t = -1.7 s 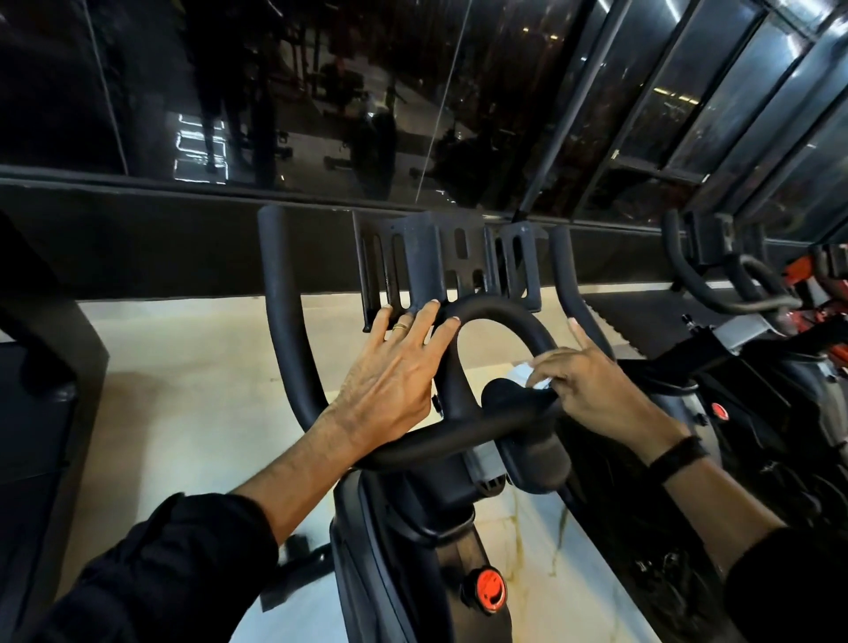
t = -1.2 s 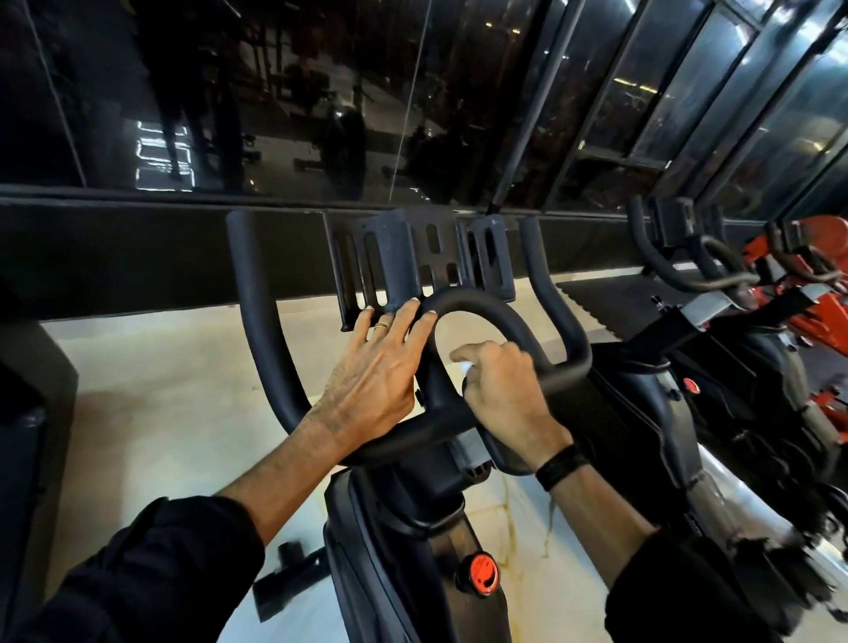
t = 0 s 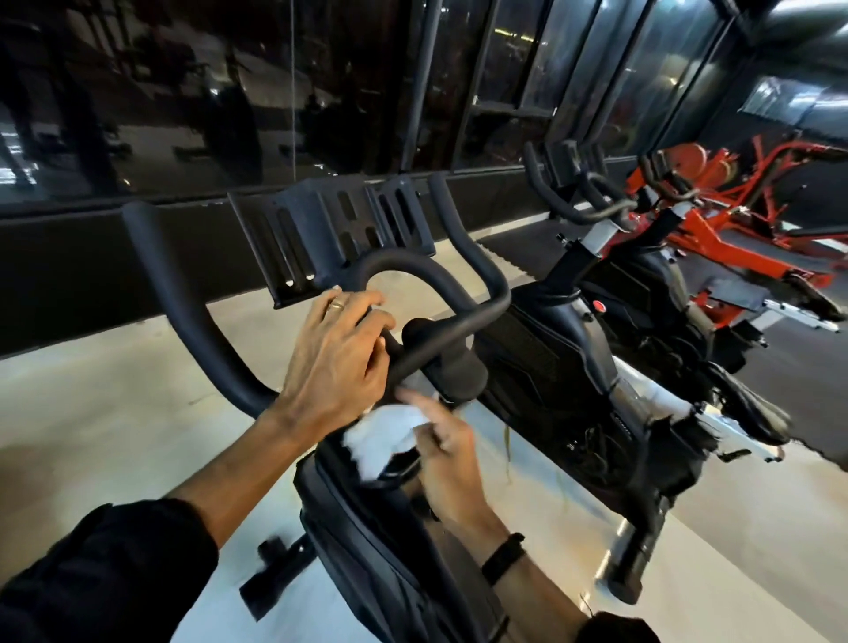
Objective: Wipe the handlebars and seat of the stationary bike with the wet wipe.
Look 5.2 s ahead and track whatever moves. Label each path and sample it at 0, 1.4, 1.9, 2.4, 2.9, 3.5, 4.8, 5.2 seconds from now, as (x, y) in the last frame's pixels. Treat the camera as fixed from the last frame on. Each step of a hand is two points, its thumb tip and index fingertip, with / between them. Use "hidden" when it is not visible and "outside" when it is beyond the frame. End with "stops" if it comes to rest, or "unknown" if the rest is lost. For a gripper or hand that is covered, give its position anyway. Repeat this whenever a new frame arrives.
white wet wipe: (384, 437) outside outside outside outside (735, 373) (454, 225) (500, 290)
left hand: (375, 342)/(385, 329) outside outside outside outside (736, 394)/(723, 370) (441, 301)/(430, 287) (462, 301)/(434, 292)
right hand: (421, 429)/(396, 393) outside outside outside outside (731, 376)/(736, 382) (468, 242)/(454, 250) (506, 299)/(478, 297)

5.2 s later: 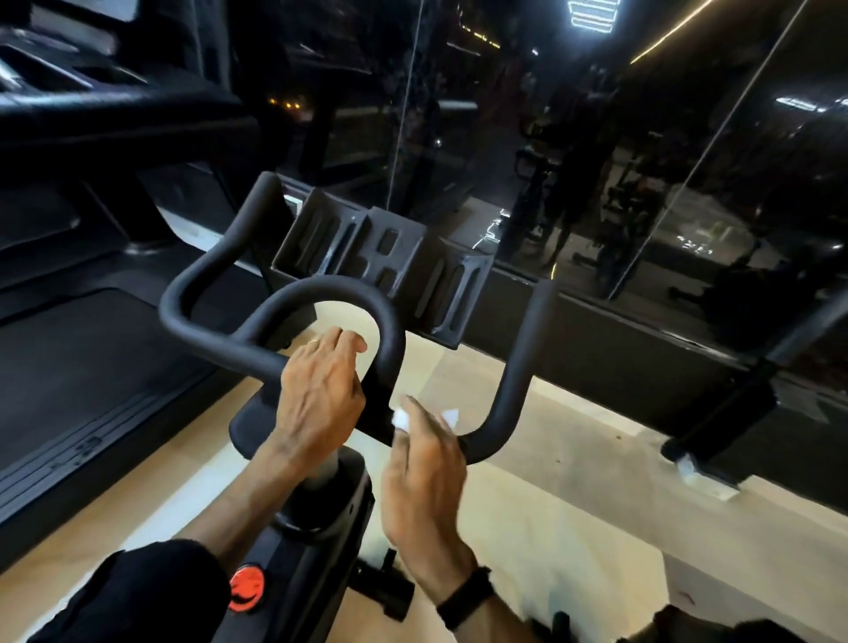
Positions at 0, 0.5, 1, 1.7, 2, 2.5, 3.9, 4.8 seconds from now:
white wet wipe: (424, 420) (528, 321) (461, 433) (561, 296) (524, 368) (357, 461) hidden hidden
left hand: (344, 370)/(359, 352) (344, 380)/(358, 362) (338, 380)/(356, 358) (347, 376)/(356, 367) (340, 380)/(355, 364) (312, 506)/(328, 445) unknown
right hand: (401, 426)/(391, 398) (537, 328)/(529, 301) (451, 479)/(458, 432) (565, 312)/(563, 288) (514, 404)/(528, 370) (343, 498)/(319, 478) unknown

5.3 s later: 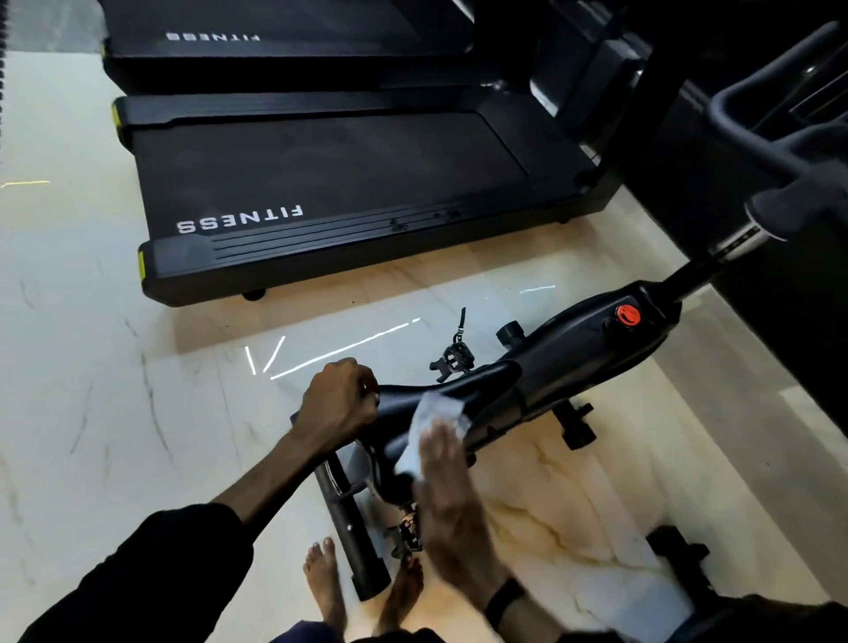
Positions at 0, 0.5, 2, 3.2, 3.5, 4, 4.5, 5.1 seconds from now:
white wet wipe: (432, 426) (501, 373) (513, 374) outside outside hidden outside outside
left hand: (370, 396)/(377, 394) (373, 395)/(377, 394) (366, 382)/(367, 390) outside outside unknown
right hand: (426, 457)/(442, 421) (482, 377)/(515, 362) (493, 396)/(488, 381) outside outside unknown

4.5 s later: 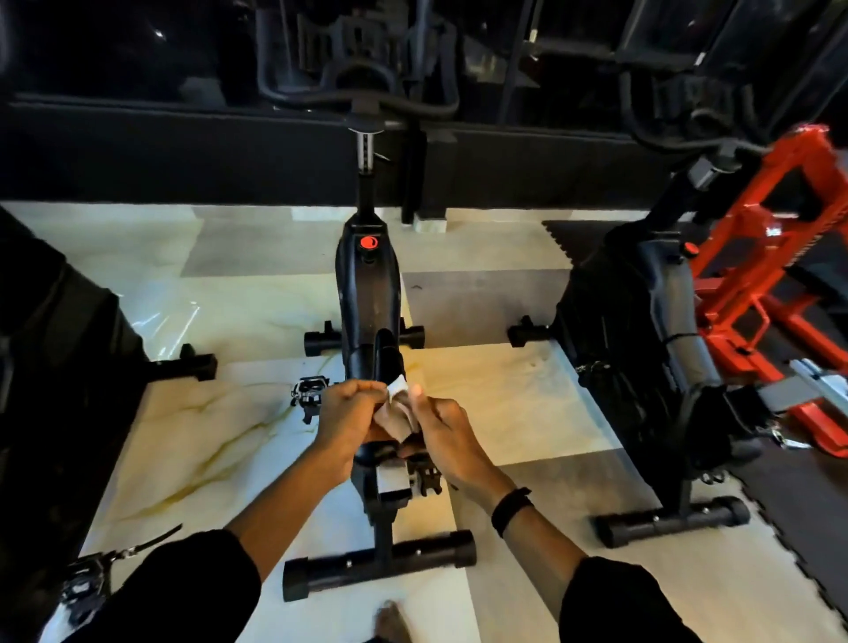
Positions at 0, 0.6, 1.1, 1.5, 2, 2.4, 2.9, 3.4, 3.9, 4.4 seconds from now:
white wet wipe: (398, 410) (392, 360) (387, 319) (384, 420) (371, 411) (360, 405) (347, 397) (375, 491) (374, 435) (358, 405)
left hand: (382, 393)/(388, 389) (380, 366)/(380, 355) (362, 387)/(361, 374) (338, 417)/(335, 408) (319, 439)/(318, 426) (309, 449)/(309, 435) (318, 437)/(315, 426) (317, 445)/(312, 439) (357, 446)/(349, 452) (376, 426)/(375, 435)
right hand: (407, 391)/(392, 419) (393, 359)/(395, 342) (391, 323)/(385, 322) (396, 399)/(380, 404) (371, 471)/(354, 472) (367, 387)/(367, 391) (366, 402)/(365, 395) (400, 493)/(379, 469) (391, 441)/(391, 433) (380, 425)/(369, 417)

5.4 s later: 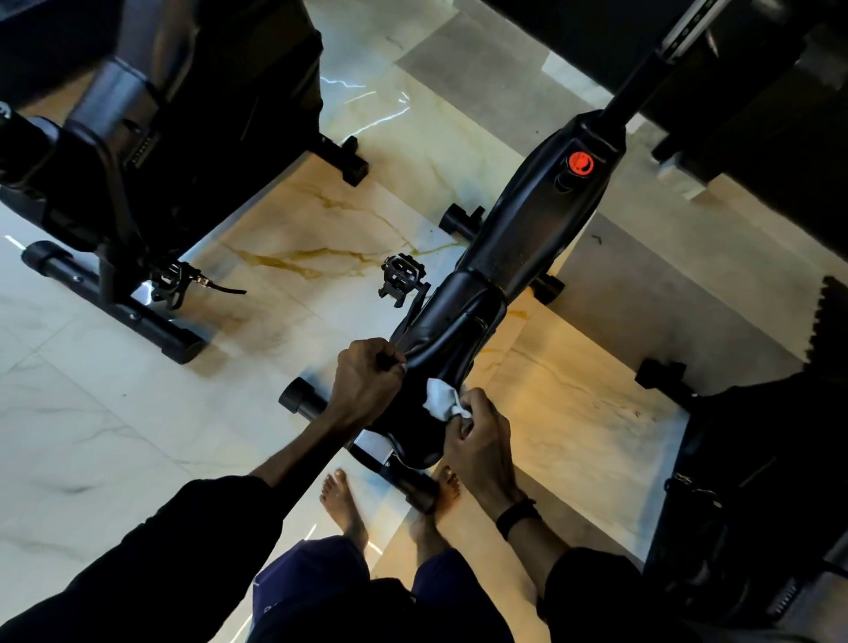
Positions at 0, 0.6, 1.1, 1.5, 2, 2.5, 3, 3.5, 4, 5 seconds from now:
white wet wipe: (444, 399) (396, 442) (485, 303) (731, 232) outside outside outside outside outside outside
left hand: (395, 370)/(403, 368) (374, 375)/(382, 373) (443, 355)/(455, 355) (680, 271)/(705, 275) outside outside outside outside outside outside
right hand: (459, 414)/(463, 413) (411, 436)/(414, 435) (502, 316)/(492, 310) (755, 249)/(745, 237) outside outside outside outside outside outside

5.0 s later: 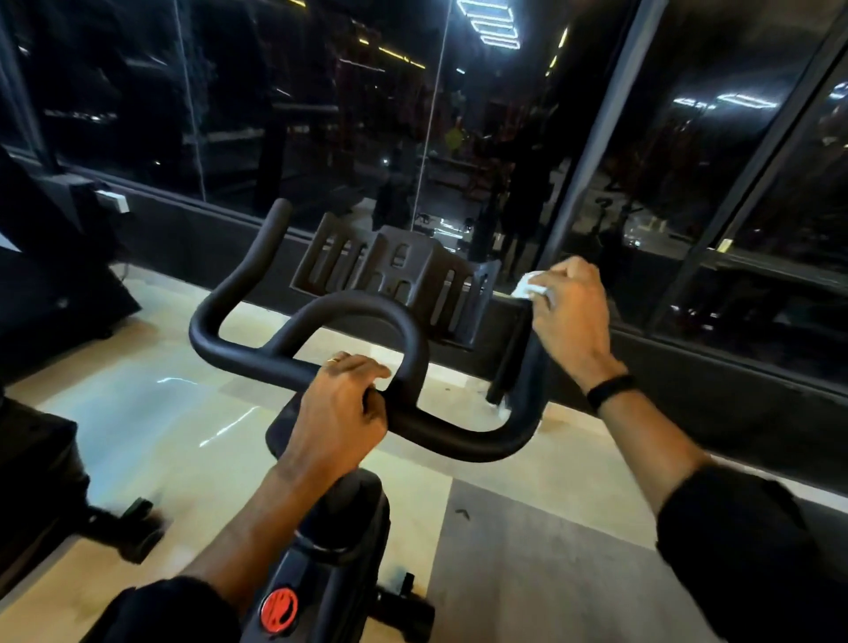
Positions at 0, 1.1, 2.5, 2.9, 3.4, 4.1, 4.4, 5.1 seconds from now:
white wet wipe: (529, 286) (435, 333) (289, 337) (388, 318) (252, 356) (242, 368) (184, 309) (279, 227)
left hand: (368, 393)/(386, 376) (363, 397)/(381, 349) (247, 368)/(234, 316) (294, 358)/(289, 313) (239, 374)/(226, 328) (184, 376)/(172, 325) (173, 332)/(160, 302) (195, 333)/(199, 320)
right hand: (544, 304)/(533, 296) (432, 323)/(421, 317) (310, 342)/(307, 349) (396, 345)/(392, 349) (255, 352)/(259, 357) (224, 365)/(232, 364) (174, 305)/(183, 303) (277, 226)/(273, 222)

